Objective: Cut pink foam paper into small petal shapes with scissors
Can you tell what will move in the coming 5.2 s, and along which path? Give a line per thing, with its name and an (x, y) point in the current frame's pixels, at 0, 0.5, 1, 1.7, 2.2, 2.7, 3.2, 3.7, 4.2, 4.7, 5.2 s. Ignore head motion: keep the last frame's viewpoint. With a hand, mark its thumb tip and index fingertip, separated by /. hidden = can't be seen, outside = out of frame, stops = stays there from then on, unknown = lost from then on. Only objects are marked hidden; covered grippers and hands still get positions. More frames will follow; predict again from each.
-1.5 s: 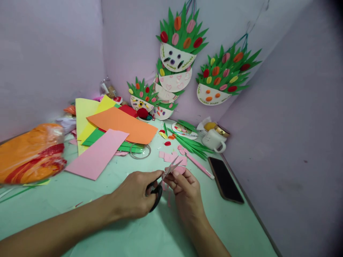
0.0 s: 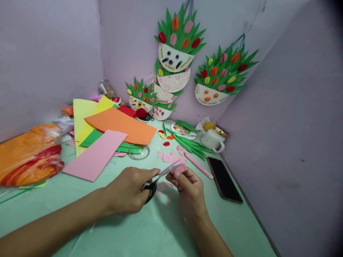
small pink foam petal piece: (178, 169) (178, 169) (178, 168) (176, 171) (176, 171) (176, 171) (174, 171) (172, 174) stops

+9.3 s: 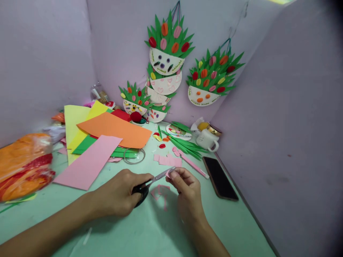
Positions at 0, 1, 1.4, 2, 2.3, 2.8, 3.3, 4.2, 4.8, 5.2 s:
black-handled scissors: (152, 181) (150, 177) (145, 170) (139, 158) (115, 139) (136, 162) (138, 164) (141, 168) (142, 169) hidden
small pink foam petal piece: (171, 173) (175, 169) (177, 167) (179, 184) stops
left hand: (139, 192)/(146, 195) (142, 188)/(150, 189) (153, 181)/(151, 174) (146, 166)/(145, 161) (126, 141)/(126, 139) (144, 164)/(142, 160) unknown
right hand: (173, 172)/(172, 174) (175, 169)/(174, 170) (181, 165)/(180, 164) (182, 178)/(183, 175) (177, 175)/(173, 173) (192, 170)/(189, 168) (179, 166)/(177, 160) (157, 156)/(161, 157) (156, 159)/(156, 155) (156, 164)/(160, 157)

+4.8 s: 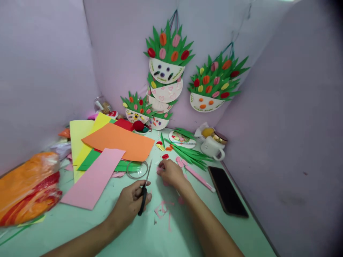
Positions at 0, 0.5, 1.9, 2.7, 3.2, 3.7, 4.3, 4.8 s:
black-handled scissors: (145, 188) hidden (140, 157) (160, 188) hidden hidden (166, 201) (166, 201)
small pink foam rectangle: (162, 168) (162, 180) (118, 246) (168, 199) (169, 200) (172, 198) (185, 191) (183, 192)
right hand: (159, 172)/(159, 167) (160, 180)/(163, 172) (121, 236)/(122, 231) (166, 197)/(173, 188) (162, 203)/(169, 189) (167, 197)/(174, 186) (180, 191)/(186, 180) (179, 192)/(184, 182)

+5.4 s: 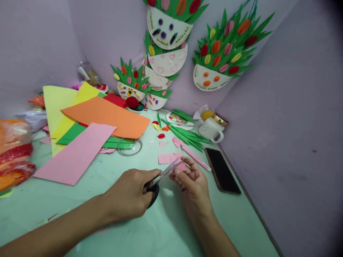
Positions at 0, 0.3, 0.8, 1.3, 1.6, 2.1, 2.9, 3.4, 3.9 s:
black-handled scissors: (159, 178) (159, 177) (155, 172) (152, 167) (157, 172) (160, 178) stops
small pink foam rectangle: (180, 167) (180, 167) (179, 168) (161, 181) (172, 174) (176, 171) stops
left hand: (152, 190)/(161, 190) (152, 190)/(160, 192) (153, 185)/(156, 185) (159, 183)/(158, 168) (155, 186)/(158, 180) (153, 193)/(159, 189) (150, 192)/(157, 191) stops
right hand: (176, 168)/(182, 158) (176, 168)/(182, 159) (176, 168)/(183, 159) (159, 179)/(165, 167) (172, 169)/(179, 160) (176, 168)/(184, 158) (175, 168)/(182, 158) (176, 168)/(183, 157) (178, 167)/(184, 157)

